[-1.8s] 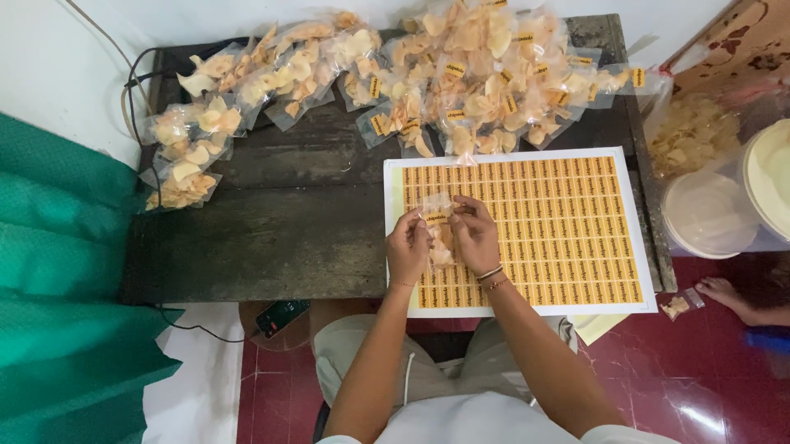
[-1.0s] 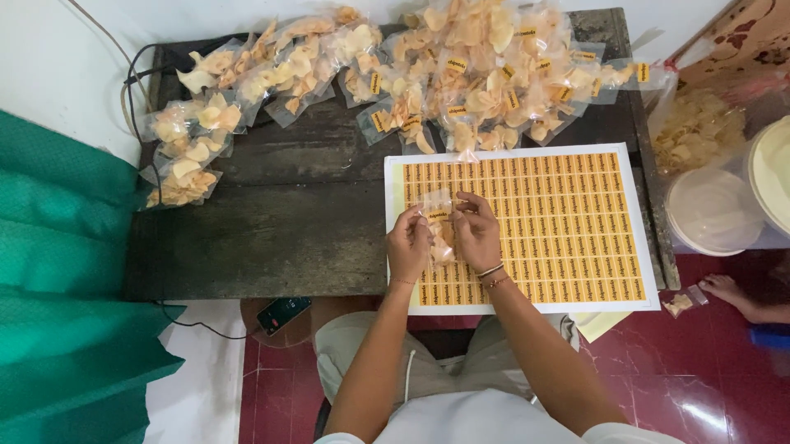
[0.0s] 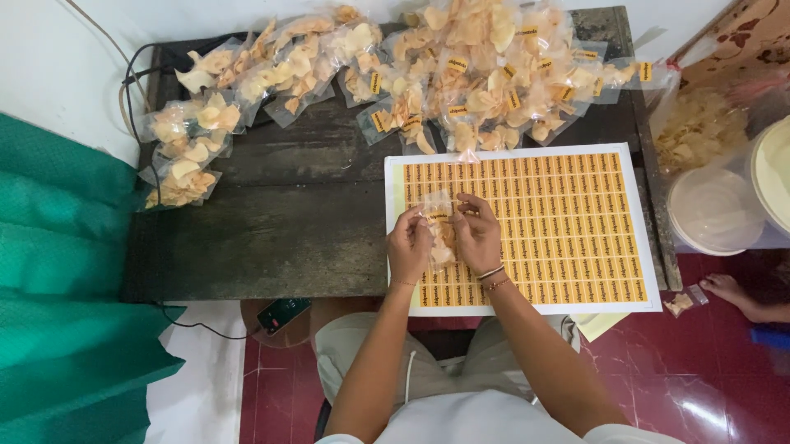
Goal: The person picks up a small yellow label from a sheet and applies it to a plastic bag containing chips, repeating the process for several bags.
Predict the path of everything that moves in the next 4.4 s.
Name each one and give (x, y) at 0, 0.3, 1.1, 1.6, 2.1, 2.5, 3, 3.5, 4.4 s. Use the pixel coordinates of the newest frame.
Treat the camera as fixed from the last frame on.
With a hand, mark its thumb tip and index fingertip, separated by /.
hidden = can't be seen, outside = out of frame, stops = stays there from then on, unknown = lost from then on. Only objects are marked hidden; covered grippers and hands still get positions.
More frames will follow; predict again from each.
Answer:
right hand: (455, 214)/(445, 221) (456, 214)/(446, 220) (454, 214)/(446, 221) (449, 217)/(445, 221) (449, 217)/(445, 221) (449, 216)/(447, 223) (446, 214)/(446, 219) (442, 219)/(444, 221) (441, 222)/(444, 224)

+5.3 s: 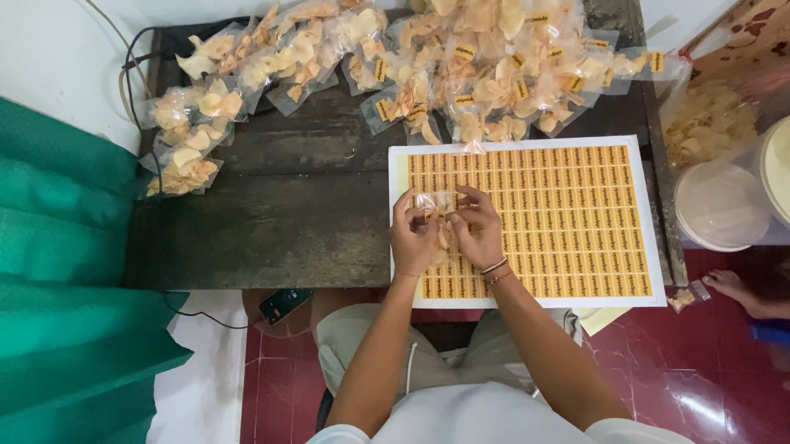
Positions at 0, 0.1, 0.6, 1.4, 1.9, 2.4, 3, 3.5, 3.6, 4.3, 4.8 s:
right hand: (452, 214)/(444, 217) (452, 214)/(445, 217) (455, 209)/(444, 218) (452, 213)/(443, 219) (461, 206)/(445, 212) (460, 207)/(444, 204) (455, 208)/(444, 198) (467, 204)/(453, 189) (460, 206)/(458, 187) (452, 212)/(458, 210) (456, 213)/(457, 211)

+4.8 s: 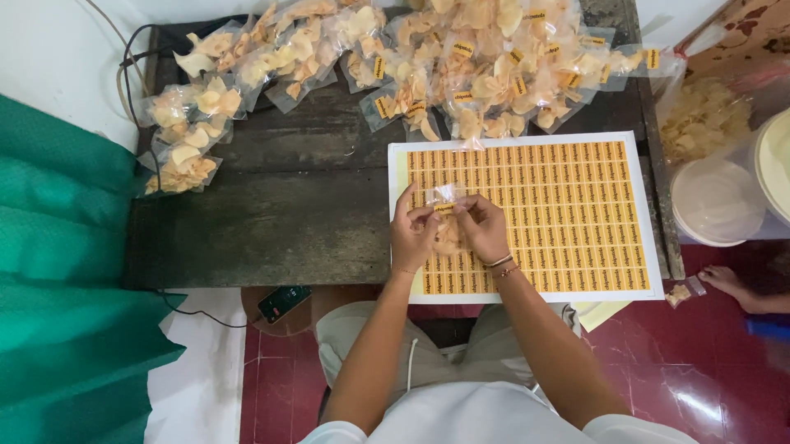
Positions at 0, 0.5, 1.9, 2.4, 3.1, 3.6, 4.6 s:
clear bag of chips: (447, 222) (445, 220) (489, 43) stops
small yellow label: (443, 207) (441, 208) (496, 31) stops
clear bag of chips: (301, 84) (301, 84) (301, 84) (301, 84) (301, 84) (303, 83) (369, 224)
left hand: (437, 215)/(414, 183) (435, 213)/(414, 182) (406, 201)/(411, 189) (380, 133)/(370, 118) (285, 118)/(277, 100) (285, 89)/(288, 91) (338, 207)/(324, 196)
right hand: (456, 208)/(456, 206) (457, 206)/(453, 207) (454, 198)/(465, 169) (454, 199)/(464, 169) (455, 199)/(464, 170) (456, 197)/(465, 169) (443, 209)/(448, 194)

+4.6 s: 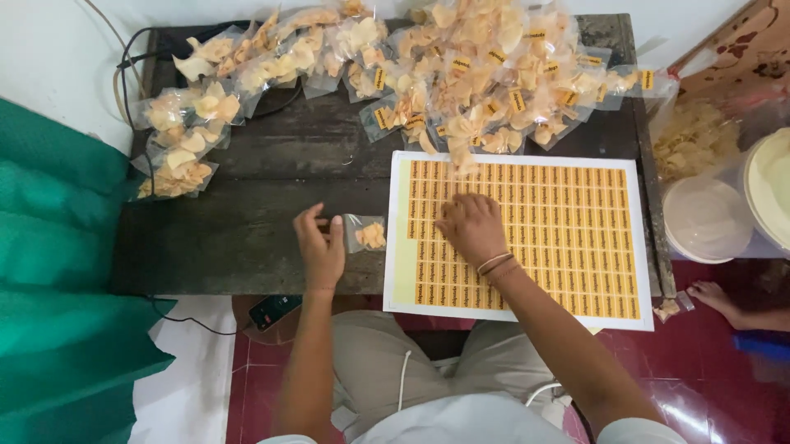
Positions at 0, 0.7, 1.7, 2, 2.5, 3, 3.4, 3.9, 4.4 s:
clear bag of chips: (365, 233) (344, 218) (351, 213) stops
small yellow label: hidden hidden hidden hidden (417, 237) (419, 232) (418, 231) (435, 218) (444, 218)
left hand: (335, 215)/(322, 204) (334, 221)/(332, 219) (416, 277)/(388, 258) (409, 254)/(386, 245) (412, 247)/(411, 237) (414, 250)/(412, 239) (413, 251)/(414, 242) (398, 256)/(378, 226) (451, 239)/(443, 215)
right hand: (439, 221)/(445, 206) (407, 246)/(409, 224) (409, 248)/(411, 229) (414, 247)/(416, 221) (412, 249)/(417, 220) (418, 243)/(420, 229) (423, 236)/(420, 232) (451, 221)/(444, 223) (453, 219)/(446, 222)

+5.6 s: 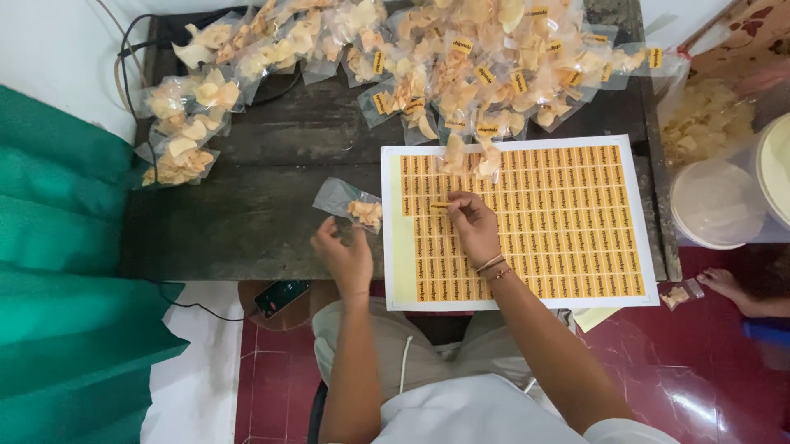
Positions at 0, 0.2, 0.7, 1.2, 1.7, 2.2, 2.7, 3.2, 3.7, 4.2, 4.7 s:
clear bag of chips: (351, 205) (350, 202) (342, 193) (339, 204) (381, 202) (437, 224) stops
left hand: (358, 225)/(334, 220) (363, 213)/(343, 215) (349, 206)/(337, 203) (339, 211)/(333, 210) (384, 209)/(383, 204) (434, 232)/(431, 212) (434, 239)/(434, 209) (435, 239)/(434, 209) (436, 240)/(435, 215) (439, 240)/(436, 220) (441, 241)/(434, 222)
right hand: (448, 207)/(447, 208) (455, 199)/(449, 203) (461, 201)/(455, 203) (469, 197)/(461, 197) (468, 200)/(458, 204) (472, 202)/(464, 206) (458, 209)/(451, 212) (453, 206)/(449, 207) (453, 207)/(448, 211) stops

